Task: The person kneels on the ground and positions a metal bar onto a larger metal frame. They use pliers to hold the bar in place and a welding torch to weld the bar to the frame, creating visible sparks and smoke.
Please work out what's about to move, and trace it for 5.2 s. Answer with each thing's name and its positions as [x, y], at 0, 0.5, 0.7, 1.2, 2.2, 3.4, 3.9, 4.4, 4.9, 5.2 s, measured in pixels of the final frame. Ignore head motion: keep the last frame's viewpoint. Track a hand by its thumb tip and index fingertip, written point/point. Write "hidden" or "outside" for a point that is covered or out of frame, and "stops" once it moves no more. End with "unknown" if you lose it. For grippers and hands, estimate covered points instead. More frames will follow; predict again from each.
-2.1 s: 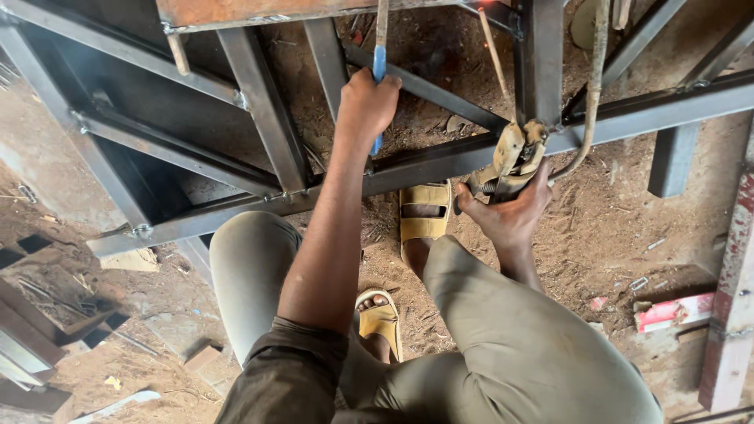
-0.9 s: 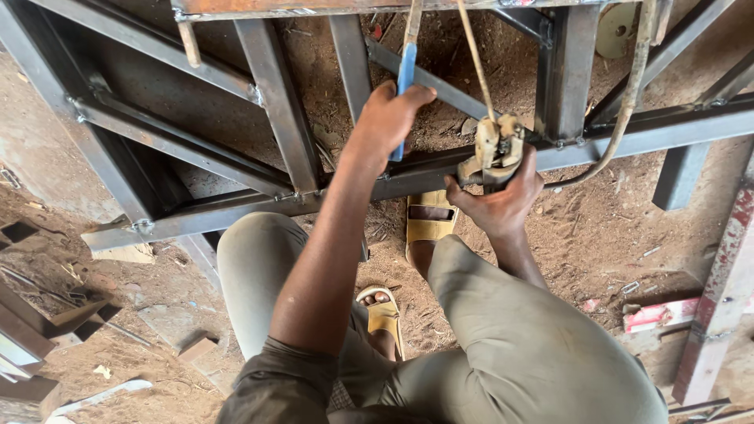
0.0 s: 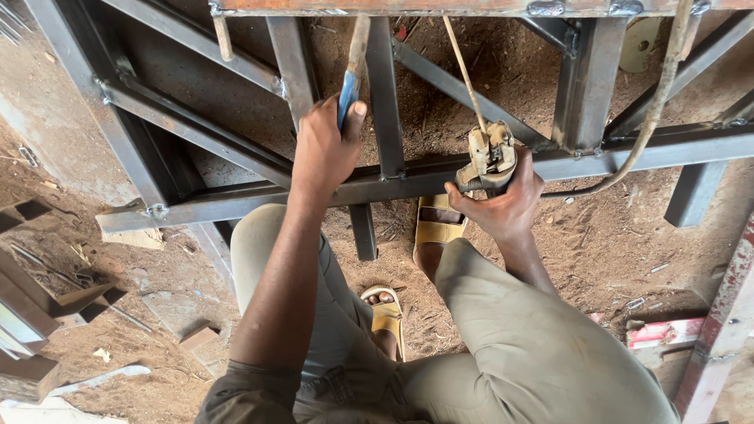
blue-handled pliers: [350, 82] [344, 64] [353, 68] [409, 107] [358, 84] [331, 96] [342, 96] [338, 71] stops
welding electrode holder with rod: [490, 159] [488, 161] [490, 158] [501, 159] [520, 170] [513, 174] [509, 179] [506, 174] [479, 161] [479, 155]
left hand: [363, 101]/[348, 111] [357, 82]/[347, 72] [355, 81]/[347, 71] [367, 120]/[370, 119] [358, 101]/[360, 104] [339, 164]/[349, 113] [351, 133]/[337, 94] [342, 90]/[325, 85] [366, 94]/[360, 105] [362, 100]/[360, 102]
right hand: [452, 181]/[495, 146] [446, 184]/[493, 146] [446, 182]/[494, 142] [454, 181]/[514, 133] [466, 194]/[546, 159] [465, 204]/[531, 161] [459, 204]/[532, 167] [459, 202]/[529, 164] [448, 185]/[489, 148] [447, 178]/[492, 144]

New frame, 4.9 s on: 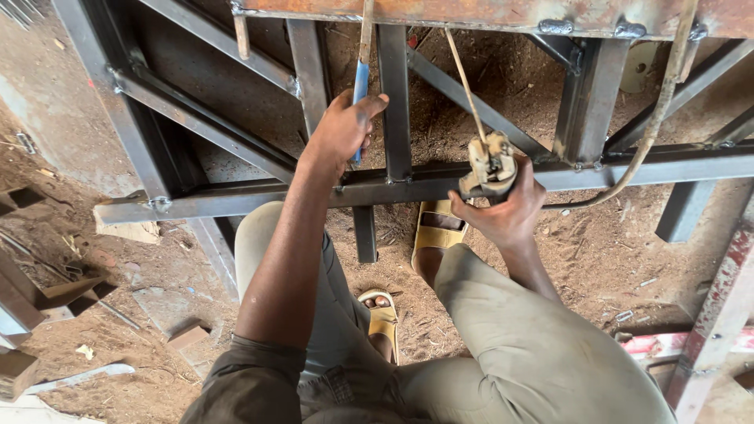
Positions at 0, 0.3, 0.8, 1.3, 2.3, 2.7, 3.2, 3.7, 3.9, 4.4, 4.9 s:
welding electrode holder with rod: [490, 167] [491, 162] [483, 160] [485, 156] [489, 151] [489, 152] [491, 149] [492, 148] [492, 147] [495, 144] [498, 142]
left hand: [384, 94]/[375, 104] [381, 99]/[376, 101] [381, 100]/[378, 105] [384, 94]/[379, 102] [381, 95]/[386, 101] [384, 96]/[384, 105] [381, 97]/[389, 99] [387, 99]/[383, 104] [386, 99]/[378, 100] [386, 99]/[377, 104] [387, 99]/[379, 98]
right hand: [457, 189]/[500, 155] [457, 182]/[504, 152] [452, 178]/[495, 147] [450, 177]/[498, 140] [454, 172]/[499, 142] [452, 174]/[500, 141] [454, 172]/[502, 138] [454, 173]/[504, 142] [454, 171]/[504, 139] [455, 170]/[505, 141] [457, 169]/[510, 136]

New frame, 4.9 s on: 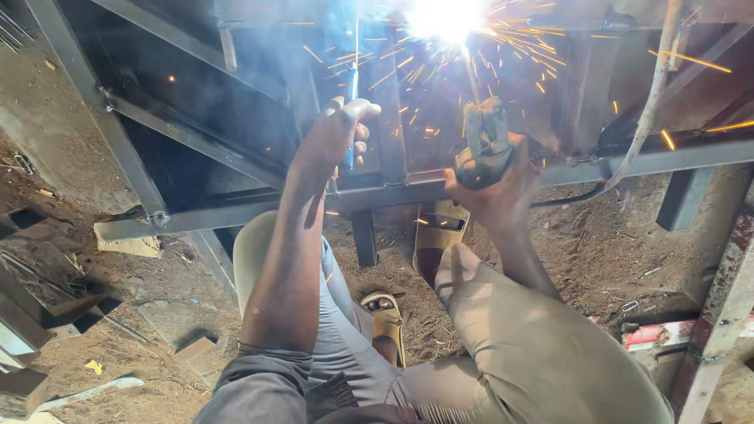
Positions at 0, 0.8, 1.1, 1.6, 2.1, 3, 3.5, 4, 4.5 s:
blue-handled pliers: [353, 75] [356, 78] [354, 78] [351, 81] [350, 82] [351, 84] [356, 82] [349, 89] [350, 109]
welding electrode holder with rod: [484, 144] [485, 142] [484, 140] [483, 137] [484, 139] [486, 137] [562, 160] [693, 231] [595, 286]
left hand: [371, 107]/[365, 106] [373, 110]/[367, 116] [372, 108]/[370, 117] [372, 111]/[366, 116] [369, 112]/[365, 119] [370, 113]/[365, 120] [377, 107]/[374, 118] [367, 98]/[357, 118] [364, 122]/[346, 116]
right hand: [446, 171]/[496, 137] [447, 172]/[496, 138] [445, 170]/[490, 137] [445, 168]/[492, 136] [445, 168]/[489, 136] [447, 164]/[489, 131] [494, 179]/[577, 150] [640, 231]/[691, 227] [636, 266]/[607, 259]

